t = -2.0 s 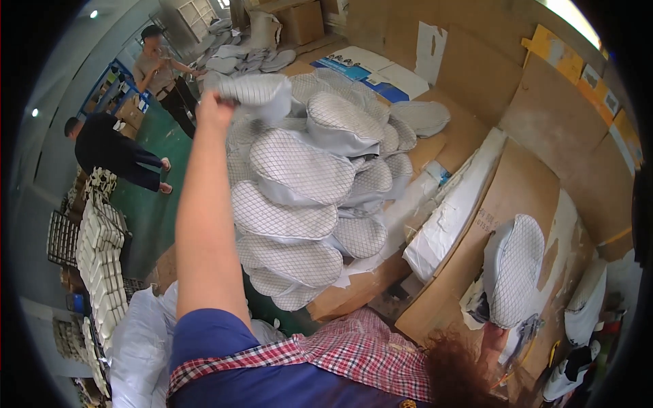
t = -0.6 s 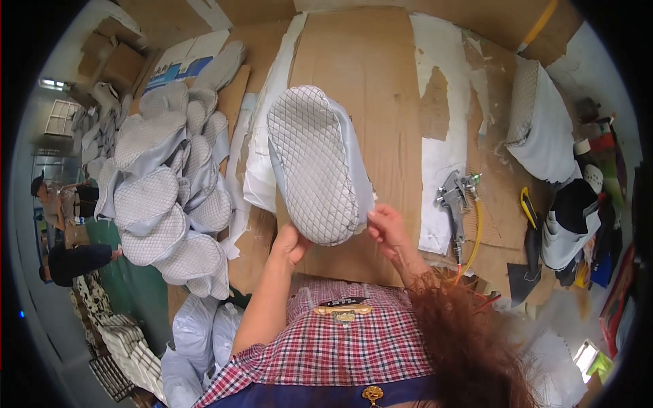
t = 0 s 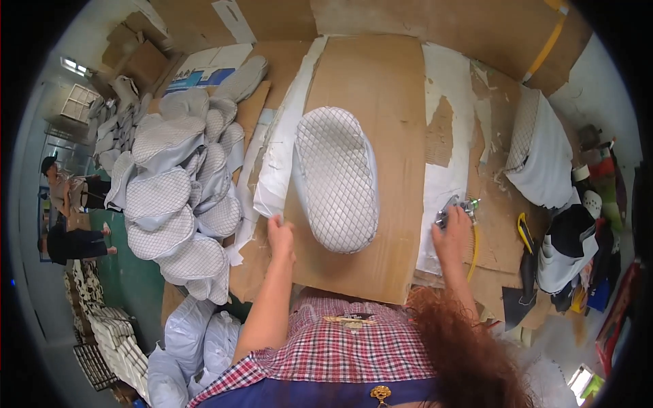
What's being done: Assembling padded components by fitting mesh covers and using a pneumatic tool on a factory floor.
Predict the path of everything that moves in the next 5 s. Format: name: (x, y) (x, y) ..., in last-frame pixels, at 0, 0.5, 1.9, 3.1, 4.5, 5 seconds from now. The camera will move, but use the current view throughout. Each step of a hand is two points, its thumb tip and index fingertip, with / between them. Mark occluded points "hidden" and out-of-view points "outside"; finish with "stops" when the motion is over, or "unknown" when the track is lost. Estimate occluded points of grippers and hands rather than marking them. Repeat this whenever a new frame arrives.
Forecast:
metal pneumatic spray gun: (455, 211) (479, 240) outside (487, 403) (438, 223) (438, 223)
gray padded mesh cover: (336, 180) (347, 179) (334, 190) (334, 190) (313, 77) (115, 81)
left hand: (296, 219)/(288, 208) (363, 158)/(348, 129) (266, 299)/(268, 299) (324, 244)/(326, 238) (228, 46)/(225, 47) (69, 98)/(75, 90)
right hand: (436, 224)/(446, 210) (464, 250)/(483, 225) outside outside/(492, 384) (388, 125)/(380, 124) (475, 61)/(467, 45)

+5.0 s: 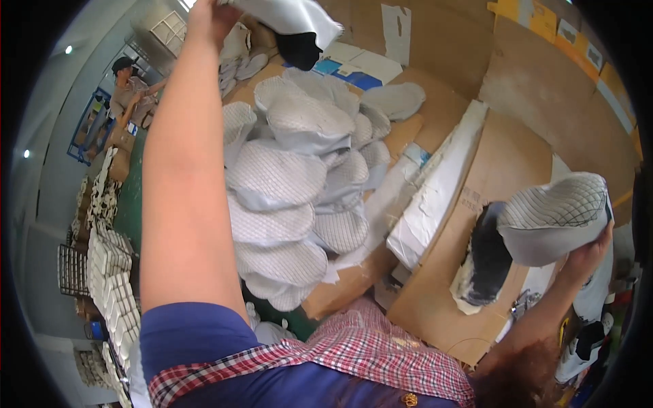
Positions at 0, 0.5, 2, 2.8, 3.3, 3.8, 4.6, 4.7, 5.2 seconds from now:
metal pneumatic spray gun: (524, 303) (524, 303) (524, 303) (524, 303) (524, 303) (524, 303) (525, 300) (523, 300) (544, 336)
gray padded mesh cover: (289, 20) (241, 112) stops
gray padded mesh cover: (554, 217) (546, 157) (471, 252) (482, 251) (476, 260) (456, 260) (493, 269) stops
left hand: outside (317, 130)/(325, 128) (435, 277)/(440, 270) (446, 268)/(447, 258) (435, 274)/(436, 272) (420, 301)/(418, 292) (507, 213)/(504, 212) (497, 215)/(496, 212) (505, 211)/(506, 203)
right hand: (605, 226)/(603, 208) (588, 145)/(592, 128) (504, 286)/(497, 282) (496, 295)/(498, 289) (476, 305)/(478, 302) (465, 312)/(470, 306) (509, 320)/(524, 304) (509, 320)/(523, 301) (527, 345)/(545, 328)

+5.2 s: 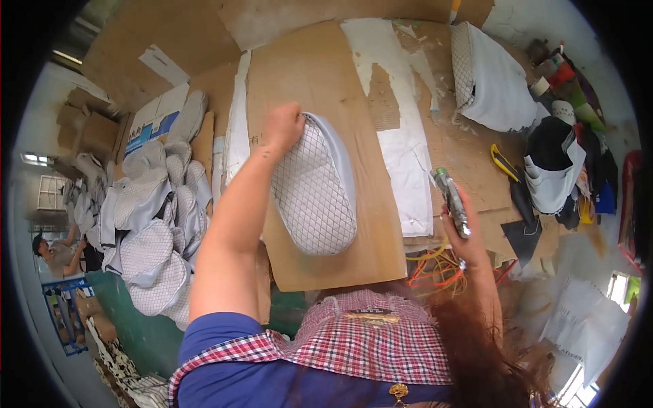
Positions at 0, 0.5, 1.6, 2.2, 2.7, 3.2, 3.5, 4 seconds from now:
metal pneumatic spray gun: (452, 202) (458, 295) outside outside outside (488, 355) (511, 297) (406, 179)
gray padded mesh cover: (314, 186) (307, 188) (307, 188) (307, 188) (307, 188) (307, 188) (306, 182) (262, 106)
left hand: (301, 120)/(297, 113) (198, 172)/(196, 164) (244, 277)/(243, 270) (247, 281)/(246, 276) (255, 279)/(254, 273) (316, 235)/(317, 231) (305, 236)/(305, 237) (186, 111)/(192, 102)
right hand: (446, 223)/(453, 188) (430, 326)/(448, 273) outside outside outside (457, 390)/(474, 352) (489, 335)/(495, 286) (341, 190)/(340, 169)

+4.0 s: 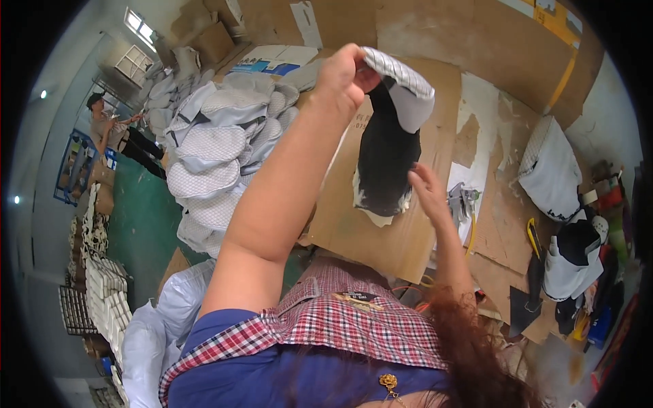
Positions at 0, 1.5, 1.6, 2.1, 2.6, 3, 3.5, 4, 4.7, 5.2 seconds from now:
gray padded mesh cover: (191, 110) (191, 110) (191, 110) (198, 105) (195, 90) (186, 76) (189, 63) (231, 81) stops
gray padded mesh cover: (400, 87) (285, 73) stops
gray padded mesh cover: hidden (436, 56) (439, 57) (417, 94) (409, 95) (400, 98) (378, 91) (361, 45) (393, 171) (403, 176)
left hand: (363, 53)/(369, 51) (357, 115)/(363, 116) (348, 92)/(352, 91) (183, 105)/(177, 100) (173, 91)/(170, 92) (164, 51)/(163, 52) (165, 76)/(165, 69) (345, 69)/(361, 62) (355, 194)/(361, 194) (351, 163)/(347, 156)
right hand: (415, 177)/(421, 164) (443, 60)/(434, 54) (463, 28)/(455, 26) (439, 50)/(429, 49) (436, 55)/(429, 56) (427, 62)/(421, 62) (405, 53)/(396, 53) (405, 9)/(394, 6) (419, 210)/(412, 209) (438, 219)/(447, 216)

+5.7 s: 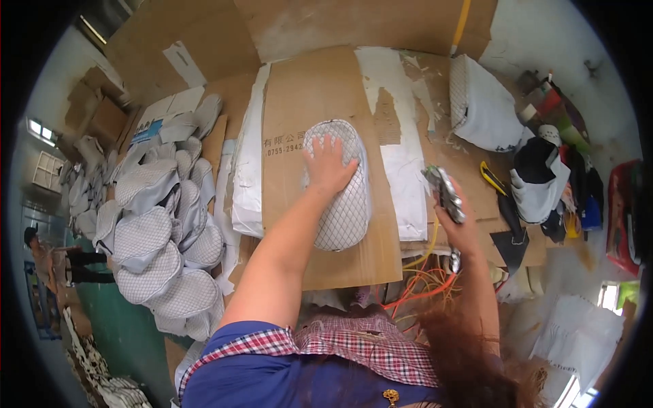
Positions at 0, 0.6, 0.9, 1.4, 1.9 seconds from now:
metal pneumatic spray gun: (446, 194) (427, 349) (399, 367) outside outside
left hand: (355, 164)/(337, 140) (326, 272)/(326, 247) (275, 296)/(274, 286) (267, 295)/(268, 288) (270, 291)/(271, 285)
right hand: (440, 212)/(446, 179) (411, 359)/(433, 313) (380, 376)/(406, 333) outside/(387, 393) outside

